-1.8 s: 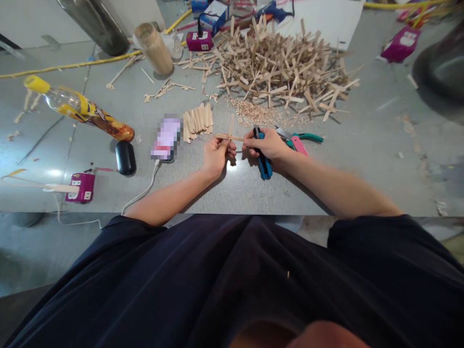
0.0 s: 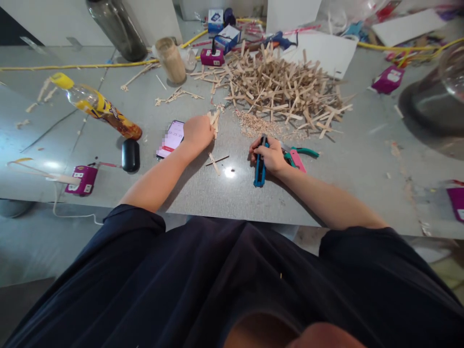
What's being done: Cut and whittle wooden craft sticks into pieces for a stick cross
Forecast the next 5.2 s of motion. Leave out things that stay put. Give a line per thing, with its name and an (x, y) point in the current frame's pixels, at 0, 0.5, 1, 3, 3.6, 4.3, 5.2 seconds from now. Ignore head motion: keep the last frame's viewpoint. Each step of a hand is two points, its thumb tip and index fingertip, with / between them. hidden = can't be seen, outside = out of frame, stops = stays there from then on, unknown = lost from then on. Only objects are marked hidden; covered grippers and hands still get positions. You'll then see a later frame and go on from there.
blue utility knife: (260, 162) (259, 162) (256, 165) (265, 162) (262, 181) (258, 185) hidden
left hand: (209, 126)/(208, 128) (224, 186)/(221, 189) (220, 176)/(220, 175) (220, 188)/(226, 188) (220, 194)/(225, 189) (219, 196)/(226, 192) (216, 197)/(232, 187)
right hand: (255, 152)/(258, 146) (249, 151)/(258, 146) (248, 153)/(254, 150) (253, 170)/(253, 149) (245, 184)/(239, 173) (243, 190)/(234, 180) unknown

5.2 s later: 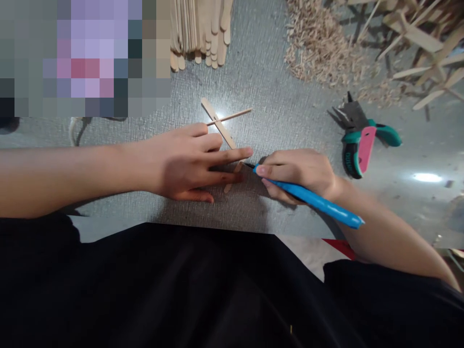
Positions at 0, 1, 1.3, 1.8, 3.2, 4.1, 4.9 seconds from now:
blue utility knife: hidden (320, 199) (292, 213) (293, 210) (275, 211) stops
flat wooden craft stick: (235, 174) (234, 171) (236, 171) (246, 169) (239, 163) stops
left hand: (207, 188)/(236, 174) (207, 189)/(238, 177) (209, 187)/(239, 177) (215, 193)/(242, 170) (220, 212)/(246, 173) (218, 210)/(246, 172) (222, 221)/(241, 174)

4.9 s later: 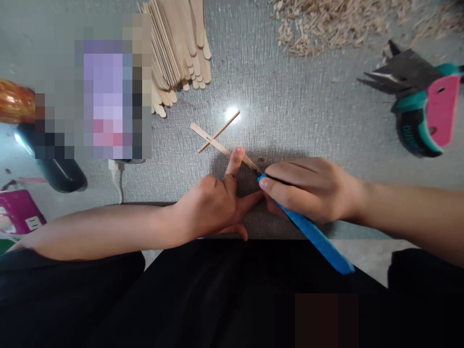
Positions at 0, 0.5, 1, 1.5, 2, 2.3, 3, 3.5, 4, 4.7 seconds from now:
blue utility knife: (304, 223) (304, 224) (306, 225) (310, 225) (315, 227) (319, 226) (336, 223) (332, 219) (337, 219) (333, 218)
wooden stick cross: (212, 140) (212, 140) (212, 140) (212, 140) (212, 140) (212, 140) (230, 141) (228, 138) (228, 135) (227, 134)
flat wooden craft stick: (254, 169) (254, 169) (253, 169) (253, 169) (253, 169) (254, 169) (255, 179) (255, 174) (256, 180) (256, 179)
left hand: (250, 228)/(260, 178) (251, 230)/(253, 178) (251, 231)/(243, 180) (253, 232)/(246, 181) (252, 225)/(253, 180) (250, 232)/(254, 179) (226, 220)/(248, 191) (234, 211)/(253, 183) (241, 209)/(246, 178) (238, 213)/(257, 183)
right hand: (268, 191)/(263, 194) (272, 190)/(267, 194) (272, 188)/(268, 193) (276, 191)/(270, 197) (278, 192)/(273, 200) (280, 191)/(269, 196) (279, 194)/(273, 199) (277, 190)/(279, 200) (276, 192)/(283, 196) (274, 197)/(286, 206)

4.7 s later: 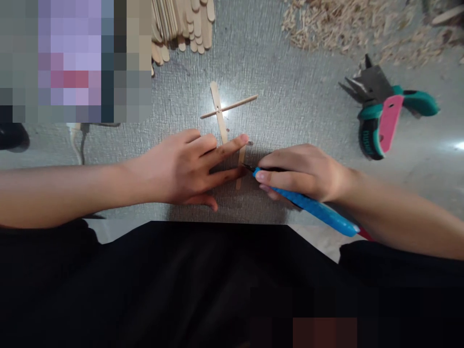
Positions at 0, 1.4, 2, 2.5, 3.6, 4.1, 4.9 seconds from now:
blue utility knife: (304, 201) (321, 191) (328, 194) (329, 193) (325, 192) (303, 211) (310, 199)
left hand: (219, 198)/(241, 169) (217, 195)/(235, 171) (223, 190)/(233, 168) (220, 192)/(233, 171) (220, 194)/(238, 169) (227, 177)/(211, 179) (226, 163)/(214, 167)
right hand: (257, 180)/(266, 191) (251, 174)/(274, 184) (257, 177)/(267, 185) (256, 176)/(270, 186) (255, 176)/(275, 185) (247, 186)/(273, 195) (259, 177)/(260, 189)

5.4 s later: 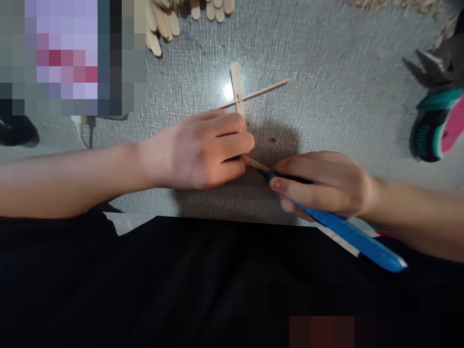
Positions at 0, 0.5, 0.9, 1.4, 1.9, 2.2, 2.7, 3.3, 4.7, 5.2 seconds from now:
blue utility knife: (334, 221) (336, 222) (336, 225) (340, 225) (344, 226) (342, 226) (339, 224) hidden (336, 227) (451, 187)
left hand: (241, 162)/(229, 160) (245, 159)/(226, 163) (242, 159)/(225, 165) (242, 158)/(230, 167) (244, 157)/(234, 165) (240, 156)/(228, 166) (247, 162)/(229, 164) (250, 194)/(241, 170) (250, 201)/(270, 146) (246, 188)/(243, 154)

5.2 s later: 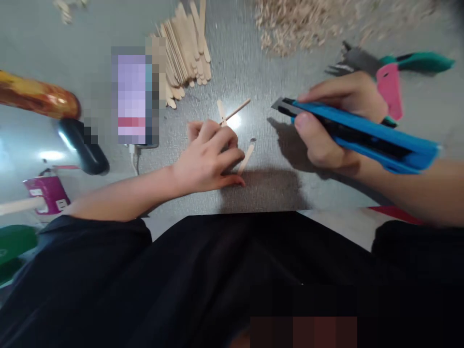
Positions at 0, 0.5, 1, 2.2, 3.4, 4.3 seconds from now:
blue utility knife: (355, 134) (312, 98) (348, 73) (294, 125) stops
flat wooden craft stick: (246, 159) (249, 181) (256, 101) (255, 117) (258, 120) (260, 114)
left hand: (245, 182)/(238, 156) (237, 168)/(238, 168) (264, 102)/(252, 116) (256, 125)/(250, 144) (262, 121)/(259, 157) (265, 119)/(258, 152)
right hand: (300, 119)/(296, 114) (289, 125)/(294, 69) (321, 106)/(351, 23) (289, 133)/(283, 103) (293, 145)/(278, 110) (285, 138)/(283, 110)

